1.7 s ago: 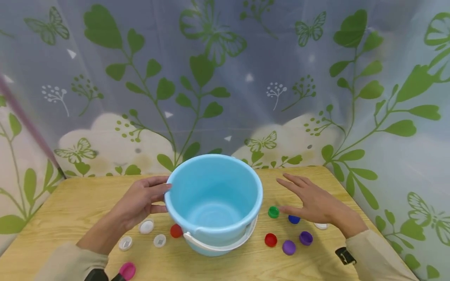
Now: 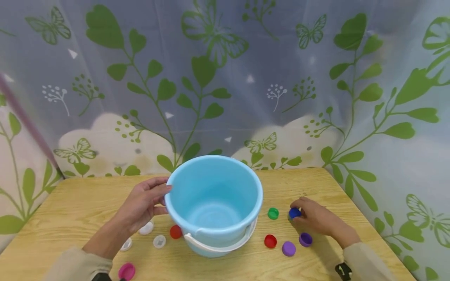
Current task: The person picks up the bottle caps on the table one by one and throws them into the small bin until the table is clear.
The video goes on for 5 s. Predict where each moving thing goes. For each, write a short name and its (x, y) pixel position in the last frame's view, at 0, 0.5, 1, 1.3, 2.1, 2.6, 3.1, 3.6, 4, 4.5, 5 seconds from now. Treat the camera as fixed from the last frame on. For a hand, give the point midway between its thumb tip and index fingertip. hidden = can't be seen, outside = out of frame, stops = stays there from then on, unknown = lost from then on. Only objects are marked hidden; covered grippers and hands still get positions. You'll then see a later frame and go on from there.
blue bottle cap: (295, 213) (290, 175) (252, 166) (226, 176) (220, 191) (222, 198) hidden hidden hidden hidden hidden
right hand: (289, 210) (284, 175) (247, 168) (224, 177) (217, 192) (219, 198) (218, 193) (245, 167) (296, 176) (311, 217) (311, 220)

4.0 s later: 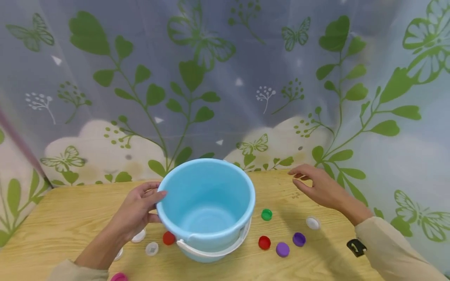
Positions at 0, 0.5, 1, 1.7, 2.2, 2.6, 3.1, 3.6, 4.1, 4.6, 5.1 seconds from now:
white bottle cap: (313, 223) (313, 223) (313, 222) (309, 206) (271, 175) (229, 172) (208, 186) (213, 192) (214, 194) (218, 204) (222, 213)
right hand: (287, 177) (304, 216) (304, 220) (301, 204) (267, 175) (226, 172) (206, 185) (211, 192) (211, 194) (210, 193) (223, 165)

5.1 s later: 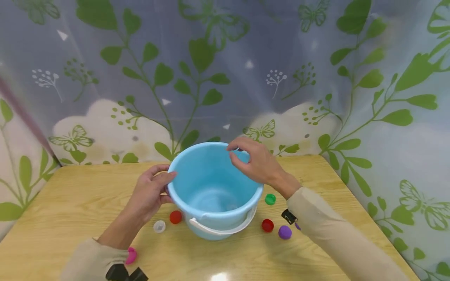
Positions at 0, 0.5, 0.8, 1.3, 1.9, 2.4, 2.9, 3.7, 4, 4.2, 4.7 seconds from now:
white bottle cap: (228, 198) (232, 207) stops
green bottle cap: (270, 199) (270, 199) (270, 199) (271, 200) (274, 187) (267, 149) (228, 153) (221, 167) (221, 169) (223, 193) (223, 193)
right hand: (231, 151) (282, 171) (276, 188) (265, 199) (269, 186) (263, 150) (226, 155) (218, 171) (219, 173) (219, 173) (229, 153)

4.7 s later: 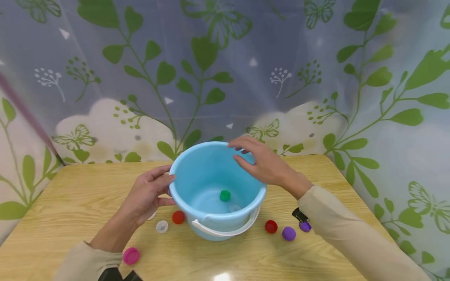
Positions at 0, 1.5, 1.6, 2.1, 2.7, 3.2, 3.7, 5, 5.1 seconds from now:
dark purple bottle cap: (304, 226) (304, 226) (307, 225) (305, 226) (306, 222) (304, 192) (283, 158) (222, 172) (222, 173)
right hand: (232, 153) (294, 220) (294, 221) (296, 224) (297, 220) (296, 192) (278, 160) (217, 174) (217, 176)

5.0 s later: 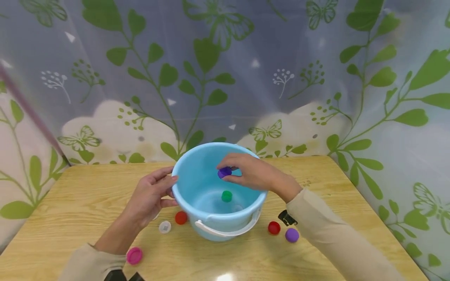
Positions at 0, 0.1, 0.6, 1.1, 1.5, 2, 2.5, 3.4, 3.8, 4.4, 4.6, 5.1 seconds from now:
dark purple bottle cap: (224, 173) (224, 173) (223, 180) (226, 204) stops
light purple bottle cap: (292, 235) (292, 235) (292, 235) (292, 235) (292, 235) (292, 235) (292, 235) (292, 235) (293, 235) (297, 196) (293, 177) (258, 153)
right hand: (220, 175) (220, 177) (221, 177) (226, 160) (259, 154) (291, 189) (285, 230) (284, 234) (285, 233) (289, 196) (286, 178) (253, 157)

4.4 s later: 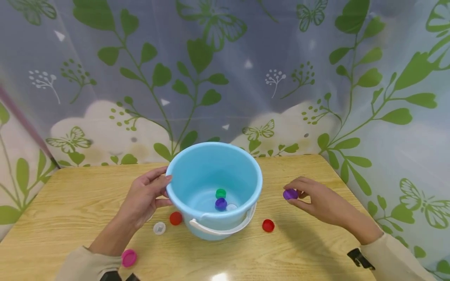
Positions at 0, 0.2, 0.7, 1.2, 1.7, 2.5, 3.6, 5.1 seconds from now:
light purple bottle cap: (290, 194) (286, 175) (252, 152) (217, 165) (210, 178) (203, 204) stops
red bottle cap: (268, 226) (268, 226) (268, 226) (268, 226) (268, 226) (268, 226) (270, 225) (285, 177)
right hand: (283, 194) (280, 176) (247, 156) (214, 168) (208, 180) (222, 156) (265, 224) (279, 178)

